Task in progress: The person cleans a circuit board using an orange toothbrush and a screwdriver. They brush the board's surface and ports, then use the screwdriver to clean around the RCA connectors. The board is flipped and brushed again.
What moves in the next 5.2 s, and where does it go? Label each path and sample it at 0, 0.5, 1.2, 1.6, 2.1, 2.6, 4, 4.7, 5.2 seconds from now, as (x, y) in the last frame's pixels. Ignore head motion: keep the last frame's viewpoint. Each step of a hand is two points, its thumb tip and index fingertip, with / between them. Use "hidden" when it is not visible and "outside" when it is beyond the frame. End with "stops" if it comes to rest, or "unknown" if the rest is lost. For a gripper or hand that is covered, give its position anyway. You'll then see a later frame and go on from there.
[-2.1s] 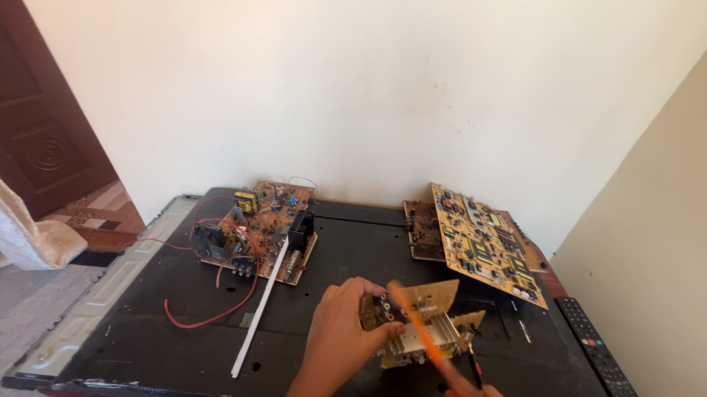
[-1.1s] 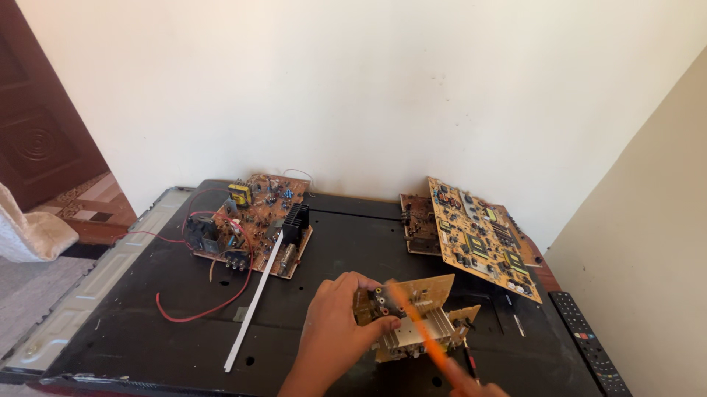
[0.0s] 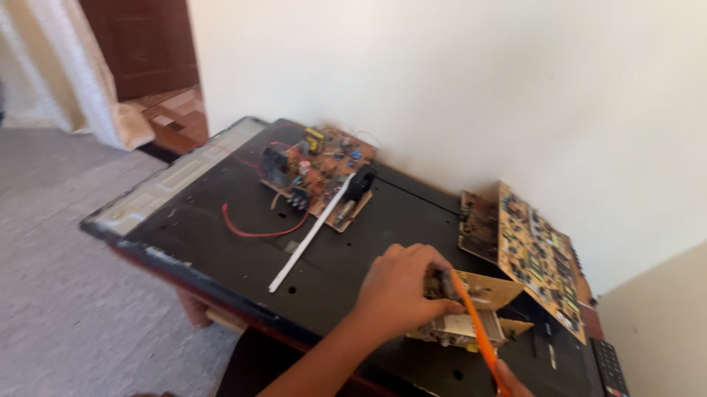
tan circuit board with silver heatsink: (468, 313) (467, 315) (435, 287) (410, 283) (408, 296) (418, 296) stops
orange toothbrush: (478, 329) (483, 325) (533, 342) (446, 327) (433, 326) (415, 335) (392, 317) (397, 316) (396, 327)
left hand: (462, 314)/(440, 276) (460, 312)/(435, 272) (391, 247)/(379, 243) (360, 273)/(360, 281) (376, 302)/(365, 291) (387, 325)/(366, 296) (389, 296)/(369, 273) stops
right hand: (501, 355)/(511, 334) (507, 347)/(519, 330) (484, 365)/(493, 347) (455, 369)/(462, 347) (443, 364)/(448, 346) (422, 357)/(424, 339) (396, 332)/(396, 310) (403, 344)/(405, 326) (398, 347)/(402, 327)

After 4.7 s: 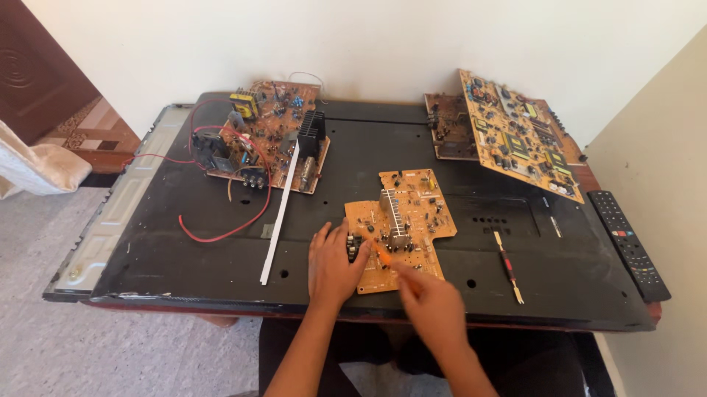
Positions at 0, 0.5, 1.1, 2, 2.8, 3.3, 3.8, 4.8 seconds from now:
orange toothbrush: (384, 256) (387, 267) (394, 261) (392, 281) (431, 263) (454, 267) (456, 271) (428, 273)
left hand: (369, 241)/(343, 219) (367, 240)/(346, 220) (366, 240)/(349, 223) (361, 239)/(351, 228) stops
right hand: (399, 280)/(395, 262) (395, 285)/(393, 264) (410, 291)/(402, 268) (413, 304)/(405, 285) (451, 270)/(447, 261) (482, 275)/(477, 269) (487, 280)/(481, 273) (457, 282)/(451, 268)

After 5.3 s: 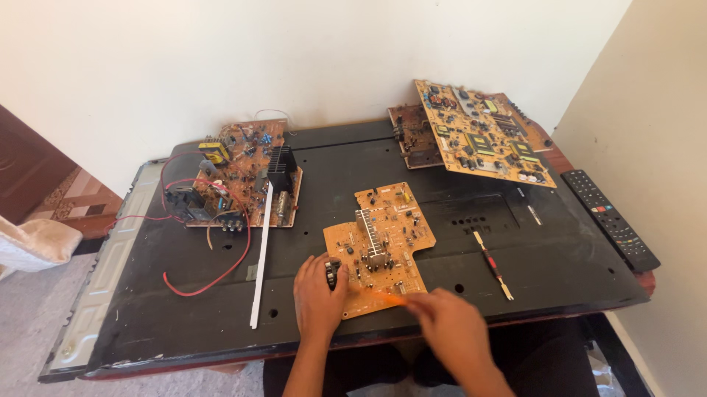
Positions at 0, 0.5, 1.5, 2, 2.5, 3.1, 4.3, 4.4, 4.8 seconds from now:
orange toothbrush: (398, 300) (398, 314) (429, 314) (437, 299) (431, 307) (439, 302) (431, 277) (418, 266) (421, 281)
right hand: (412, 307)/(407, 294) (423, 317)/(417, 304) (450, 330)/(445, 311) (462, 311)/(461, 298) (452, 320)/(449, 305) (467, 313)/(465, 300) (444, 297)/(438, 277) (431, 291)/(424, 270) (435, 305)/(427, 283)

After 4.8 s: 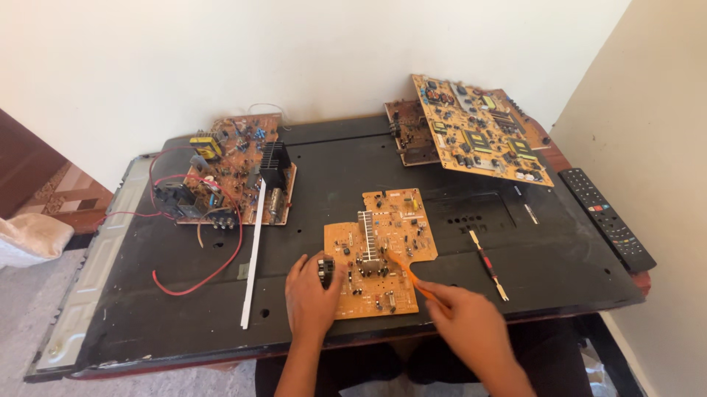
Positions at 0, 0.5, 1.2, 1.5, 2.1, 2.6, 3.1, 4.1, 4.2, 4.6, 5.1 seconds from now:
orange toothbrush: (415, 280) (414, 277) (400, 268) (433, 269) (434, 263) (405, 274) (411, 282) (393, 264) (393, 265) (389, 252) (397, 253)
left hand: (344, 266)/(323, 256) (363, 276)/(323, 255) (363, 284)/(321, 251) stops
right hand: (430, 305)/(422, 283) (434, 301)/(426, 281) (414, 292)/(407, 272) (448, 286)/(440, 270) (442, 284)/(439, 263) (416, 290)/(411, 269) (427, 299)/(420, 280) (393, 281)/(393, 251) (395, 290)/(396, 259) (391, 280)/(393, 248) (400, 274)/(401, 244)

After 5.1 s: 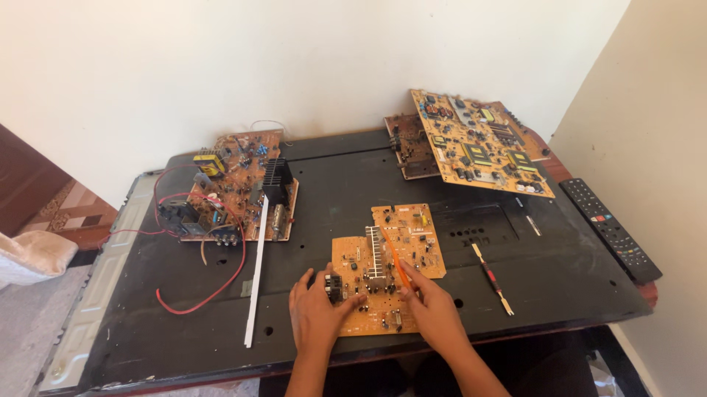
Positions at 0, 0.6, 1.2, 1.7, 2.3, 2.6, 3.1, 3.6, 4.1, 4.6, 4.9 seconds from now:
orange toothbrush: (400, 269) (401, 255) (397, 247) (408, 244) (412, 228) (414, 273) (404, 260) (401, 265) (400, 272) (413, 269) (415, 307)
right hand: (403, 290)/(404, 259) (418, 281)/(406, 253) (423, 270)/(406, 251) (440, 257)/(414, 241) (449, 246)/(424, 230) (443, 297)/(422, 268) (417, 290)/(408, 264) (409, 287)/(409, 263) (407, 293)/(407, 269) (418, 284)/(417, 262) (430, 329)/(422, 302)

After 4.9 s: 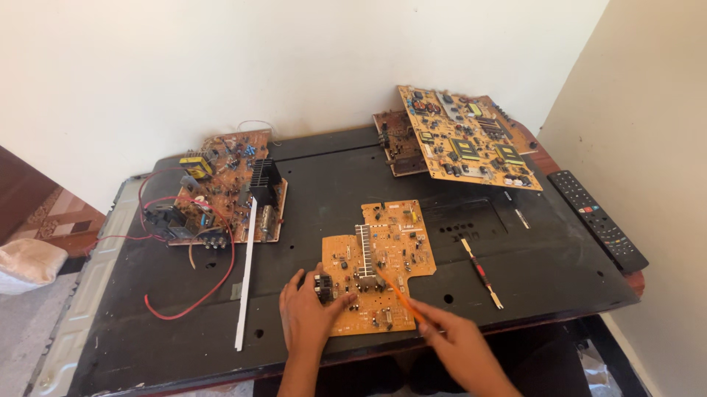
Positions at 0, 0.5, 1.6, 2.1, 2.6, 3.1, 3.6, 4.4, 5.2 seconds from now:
orange toothbrush: (407, 303) (403, 297) (393, 259) (393, 275) (381, 255) (355, 242) (355, 250) (396, 219) (410, 269)
right hand: (422, 324)/(413, 297) (415, 320)/(409, 294) (408, 287)/(398, 259) (419, 303)/(399, 274) (414, 244)/(393, 248) (366, 233)/(374, 233) (363, 237)/(373, 233) (414, 230)/(402, 218) (444, 289)/(422, 264)

